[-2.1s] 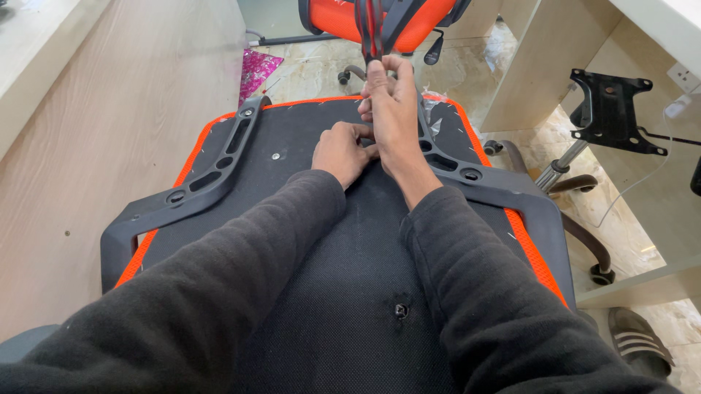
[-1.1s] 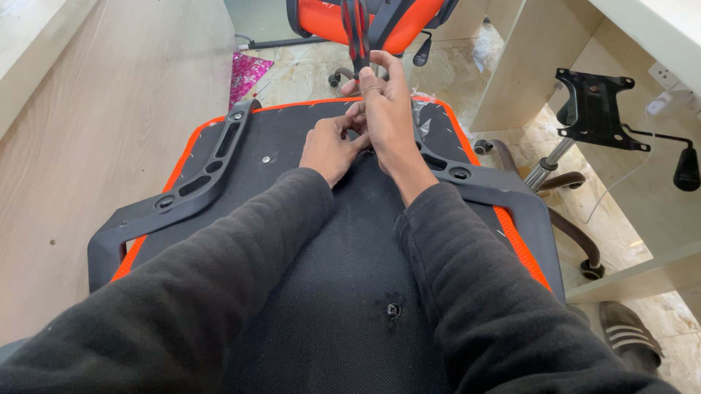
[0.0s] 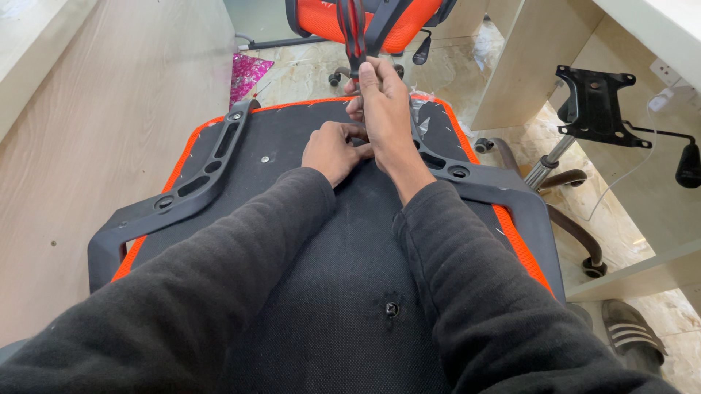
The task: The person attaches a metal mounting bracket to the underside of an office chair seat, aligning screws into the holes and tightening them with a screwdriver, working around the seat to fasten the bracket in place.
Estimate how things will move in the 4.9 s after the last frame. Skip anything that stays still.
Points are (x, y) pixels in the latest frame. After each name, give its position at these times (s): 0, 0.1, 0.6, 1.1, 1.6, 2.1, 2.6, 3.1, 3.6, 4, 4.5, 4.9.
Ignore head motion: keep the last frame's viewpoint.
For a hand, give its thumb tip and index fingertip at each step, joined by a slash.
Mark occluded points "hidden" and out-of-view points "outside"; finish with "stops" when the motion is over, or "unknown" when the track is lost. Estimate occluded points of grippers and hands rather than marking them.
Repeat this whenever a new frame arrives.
red and black screwdriver: (357, 58) (362, 60) (358, 56) (355, 58) (368, 54) (354, 59) (361, 55) (361, 56) (360, 55) (357, 60) (364, 64) (375, 64)
left hand: (377, 151)/(367, 140) (376, 149)/(366, 140) (375, 150)/(366, 141) (375, 150)/(365, 140) (377, 150)/(366, 139) (376, 150)/(365, 141) (377, 150)/(365, 139) (373, 148)/(364, 137) (372, 135)/(362, 129) (371, 131)/(362, 125) (374, 130)/(368, 120) (375, 132)/(363, 126)
right hand: (363, 64)/(354, 62) (350, 72)/(367, 64) (361, 65)/(358, 62) (351, 68)/(354, 64) (363, 65)/(367, 58) (350, 69)/(356, 64) (359, 66)/(365, 59) (361, 65)/(358, 62) (358, 68)/(362, 59) (348, 85)/(350, 77) (362, 98)/(366, 96) (360, 95)/(369, 96)

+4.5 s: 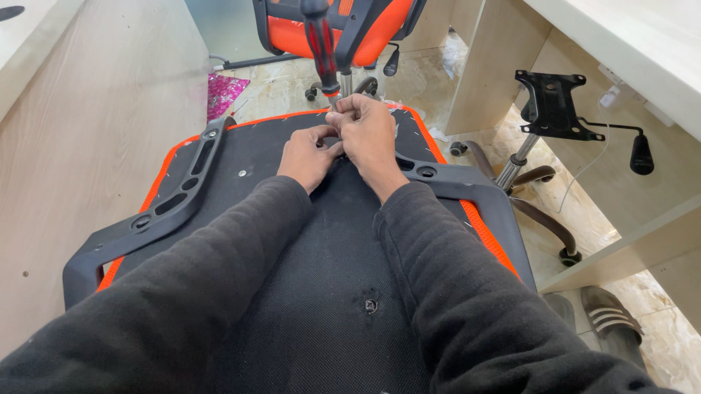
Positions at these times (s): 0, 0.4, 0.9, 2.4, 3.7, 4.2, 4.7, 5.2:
left hand: (346, 144)/(340, 135) (347, 147)/(336, 141) (345, 149)/(340, 145) (350, 161)/(339, 151) (344, 147)/(335, 145) (346, 149)/(337, 150) (351, 159)/(336, 150) (350, 160)/(339, 146)

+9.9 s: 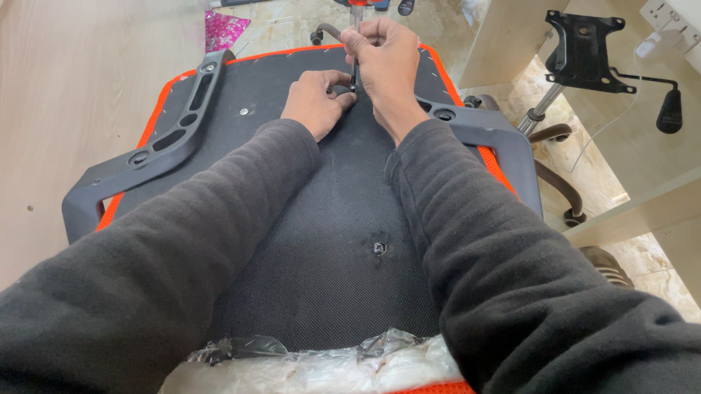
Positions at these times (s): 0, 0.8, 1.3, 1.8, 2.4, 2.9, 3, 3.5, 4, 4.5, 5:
red and black screwdriver: (357, 10) outside outside (328, 4) outside outside outside outside outside outside outside
left hand: (353, 99)/(350, 80) (357, 94)/(350, 80) (359, 77)/(355, 67) (360, 75)/(349, 84) (358, 75)/(348, 80) (360, 78)/(356, 81) (357, 79)/(355, 79) (359, 79)/(352, 75) (355, 82)/(350, 81) (358, 73)/(347, 72) (357, 83)/(351, 81)
right hand: (347, 33)/(351, 35) (347, 35)/(346, 37) (346, 42)/(353, 39) (335, 44)/(344, 42) (336, 35)/(340, 38) (349, 35)/(353, 36) (349, 37)/(352, 39) outside outside outside outside

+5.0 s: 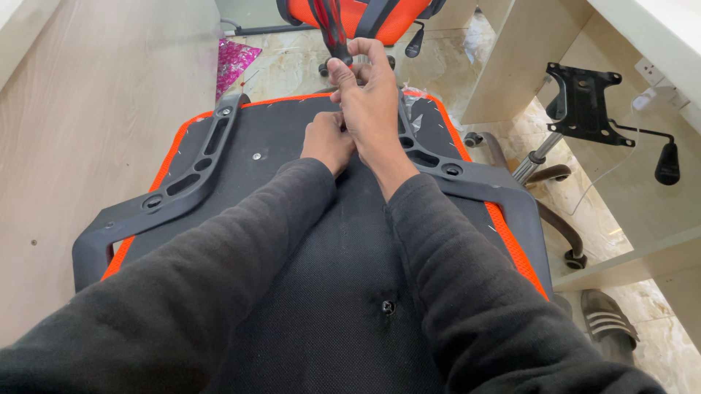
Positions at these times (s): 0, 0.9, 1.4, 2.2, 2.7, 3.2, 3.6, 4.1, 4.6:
red and black screwdriver: (341, 53) (345, 82) (313, 95) (322, 183) stops
left hand: (361, 129)/(356, 125) (366, 142)/(347, 141) (316, 127)/(308, 122) (330, 144)/(330, 136) (345, 147)/(344, 138) (346, 144)/(342, 144) (348, 143)/(341, 135) (346, 144)/(343, 142) (350, 142)/(343, 135)
right hand: (334, 60)/(344, 50) (344, 90)/(346, 93) (326, 110)/(325, 118) (348, 137)/(359, 128) (362, 140)/(346, 137) (355, 133)/(354, 128) (362, 139)/(343, 127) (353, 135)/(353, 130) (354, 137)/(345, 126)

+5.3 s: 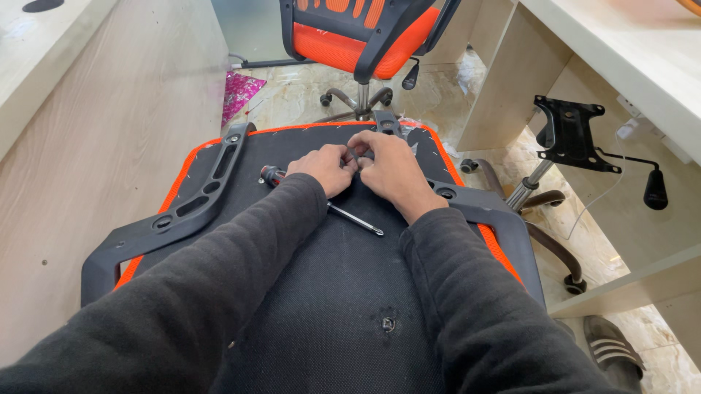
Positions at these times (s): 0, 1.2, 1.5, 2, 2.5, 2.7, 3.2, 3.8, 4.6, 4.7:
left hand: (353, 165)/(347, 167) (351, 166)/(349, 162) (351, 167)/(347, 166) (363, 172)/(354, 159) (359, 169)/(355, 159) (362, 172)/(355, 161) (358, 170)/(353, 159) (360, 169)/(354, 164) (364, 168)/(355, 160) (367, 167)/(357, 161)
right hand: (362, 161)/(352, 145) (368, 163)/(354, 153) (358, 158)/(357, 142) (368, 164)/(353, 154) (359, 161)/(369, 160) (361, 158)/(361, 157) (356, 159)/(368, 155) (362, 160)/(362, 145) (363, 157)/(367, 152) (363, 151)/(362, 146)

